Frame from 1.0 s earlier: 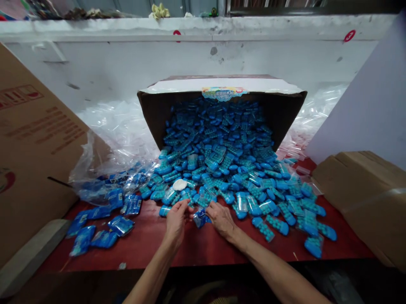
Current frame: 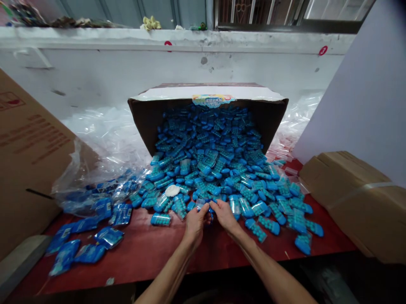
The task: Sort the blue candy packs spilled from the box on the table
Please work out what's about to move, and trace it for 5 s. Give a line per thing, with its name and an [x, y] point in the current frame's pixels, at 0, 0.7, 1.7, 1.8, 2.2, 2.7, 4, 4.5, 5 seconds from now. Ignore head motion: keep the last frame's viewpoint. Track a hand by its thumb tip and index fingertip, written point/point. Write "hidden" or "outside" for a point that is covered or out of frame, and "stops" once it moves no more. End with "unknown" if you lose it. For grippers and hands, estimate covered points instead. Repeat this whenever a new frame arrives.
blue candy pack: hidden [213, 190] [211, 205] [211, 205] [210, 206] [211, 206] [211, 207] stops
left hand: [209, 203]/[208, 207] [197, 203]/[198, 209] [195, 203]/[198, 208] [194, 202]/[197, 207] [195, 202]/[198, 208] [195, 201]/[199, 208] [199, 203]/[204, 205] [198, 204]/[206, 208] [202, 206]/[205, 210]
right hand: [210, 201]/[211, 210] [213, 193]/[211, 188] [217, 211]/[214, 202] [218, 210]/[215, 201] [217, 212]/[215, 203] [217, 214]/[214, 204] [216, 214]/[215, 205] [217, 214]/[215, 205] [215, 218]/[211, 209]

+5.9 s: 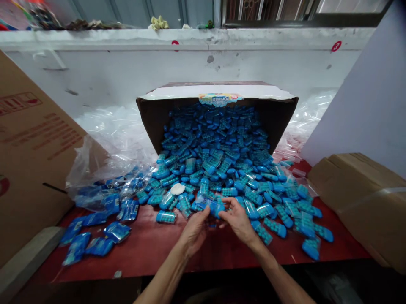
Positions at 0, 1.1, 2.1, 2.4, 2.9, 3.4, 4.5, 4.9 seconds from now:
blue printed wrapper sleeve: [204, 205] [193, 206] hidden hidden hidden hidden hidden hidden
blue candy pack: [211, 207] [195, 206] [97, 249] stops
blue printed wrapper sleeve: hidden [214, 219] [208, 221] [207, 218] [211, 213] [209, 215] stops
left hand: [212, 207]/[218, 211] [199, 209]/[205, 212] [203, 219]/[202, 224] [209, 214]/[210, 213] [211, 212]/[211, 214] [206, 212]/[208, 217] [200, 207]/[202, 212] [205, 211]/[205, 215]
right hand: [217, 212]/[220, 202] [218, 217]/[214, 202] [214, 215]/[214, 218] [215, 216]/[212, 216] [215, 209]/[215, 216] [216, 205]/[217, 215] [211, 211]/[210, 200] [214, 218]/[212, 203]

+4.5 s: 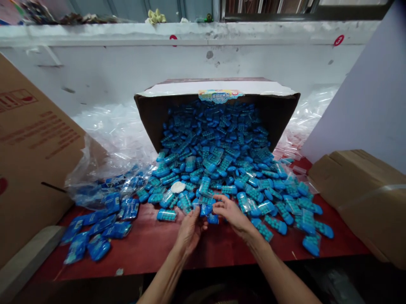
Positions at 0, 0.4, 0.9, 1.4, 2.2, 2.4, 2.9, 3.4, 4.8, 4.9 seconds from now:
blue printed wrapper sleeve: [206, 210] [208, 212] [209, 211] [202, 209] [203, 211] [203, 211] [204, 208] [207, 206] [208, 188] [205, 189]
blue candy pack: hidden hidden hidden [222, 208] [219, 215] [218, 214] [219, 213] [220, 212] [212, 192] [210, 194]
left hand: [202, 205]/[203, 210] [206, 209]/[207, 213] [204, 208]/[206, 213] [196, 209]/[197, 215] [197, 208]/[199, 214] [197, 209]/[198, 213] [200, 204]/[200, 209] [203, 202]/[203, 205] [214, 191]/[222, 192] [211, 190]/[217, 190]
right hand: [213, 209]/[212, 197] [215, 216]/[213, 200] [216, 211]/[215, 199] [224, 215]/[222, 208] [221, 219]/[216, 207] [222, 220]/[216, 207] [222, 219]/[217, 206] [223, 219]/[217, 205] [218, 200]/[219, 187] [217, 199]/[219, 188]

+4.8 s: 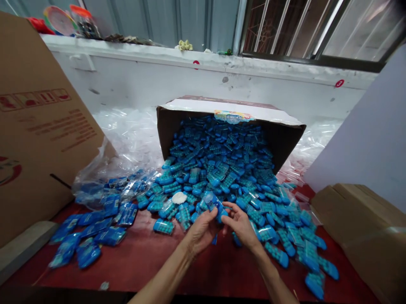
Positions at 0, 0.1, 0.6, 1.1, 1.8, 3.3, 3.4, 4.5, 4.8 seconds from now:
blue printed wrapper sleeve: [212, 203] [208, 204] [204, 209] [203, 199] hidden hidden hidden hidden hidden
blue candy pack: [217, 209] [214, 210] [209, 214] [202, 197] [105, 212] stops
blue printed wrapper sleeve: [214, 239] [214, 239] [214, 239] [214, 239] [204, 233] [211, 231] stops
blue candy pack: hidden hidden hidden hidden hidden [240, 232] [239, 232] [228, 218] [228, 218]
left hand: [218, 208]/[226, 209] [215, 205]/[221, 207] [205, 204]/[212, 209] [205, 202]/[213, 203] [130, 201]/[143, 197] [208, 223]/[205, 229] [208, 223]/[206, 229] [207, 222]/[209, 228] [207, 221]/[209, 226]
right hand: [221, 217]/[222, 204] [220, 216]/[222, 204] [213, 219]/[218, 206] [208, 211]/[209, 198] [210, 234]/[209, 236] [237, 219]/[238, 221] [237, 219]/[239, 218] [232, 214]/[233, 209] [232, 215]/[233, 209]

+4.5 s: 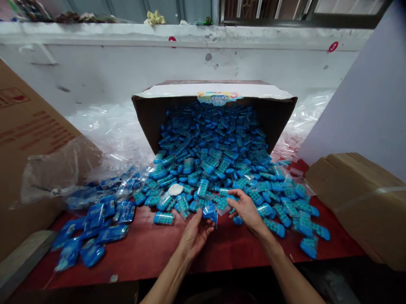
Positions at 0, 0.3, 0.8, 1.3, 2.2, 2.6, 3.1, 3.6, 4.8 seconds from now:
blue printed wrapper sleeve: [210, 215] [210, 215] [208, 213] [209, 213] [210, 213] [209, 206] [211, 208] [213, 211] [213, 211]
blue candy pack: [223, 203] [223, 203] [222, 201] [222, 203] [219, 206] [213, 206] [216, 209] [218, 215] [216, 213]
left hand: [203, 210]/[206, 215] [203, 209]/[206, 213] [202, 204]/[204, 209] [204, 206]/[206, 210] [205, 205]/[209, 207] [211, 205]/[212, 202] [213, 206]/[213, 203] [218, 214]/[222, 209] [217, 214]/[220, 210]
right hand: [227, 198]/[228, 194] [227, 199]/[228, 194] [228, 201]/[228, 192] [228, 204]/[230, 195] [224, 211]/[227, 201] [221, 207]/[220, 201] [222, 213]/[219, 204] [223, 224]/[216, 206] [217, 221]/[216, 200]

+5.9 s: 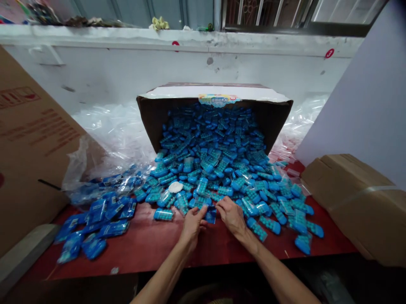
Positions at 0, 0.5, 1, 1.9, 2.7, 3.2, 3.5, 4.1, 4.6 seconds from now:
blue printed wrapper sleeve: [209, 214] [212, 203] [214, 208] [210, 210] [209, 208] [208, 207] [206, 201] [206, 200] [213, 200]
blue candy pack: hidden hidden hidden [226, 204] [223, 205] [220, 209] [215, 206] [212, 205] [216, 204]
right hand: [217, 206]/[215, 208] [218, 199]/[217, 201] [219, 202]/[220, 212] [230, 201]/[229, 193] [222, 210]/[219, 198] [221, 216]/[215, 204] [218, 212]/[213, 200] [217, 213]/[214, 195] [218, 211]/[216, 192]

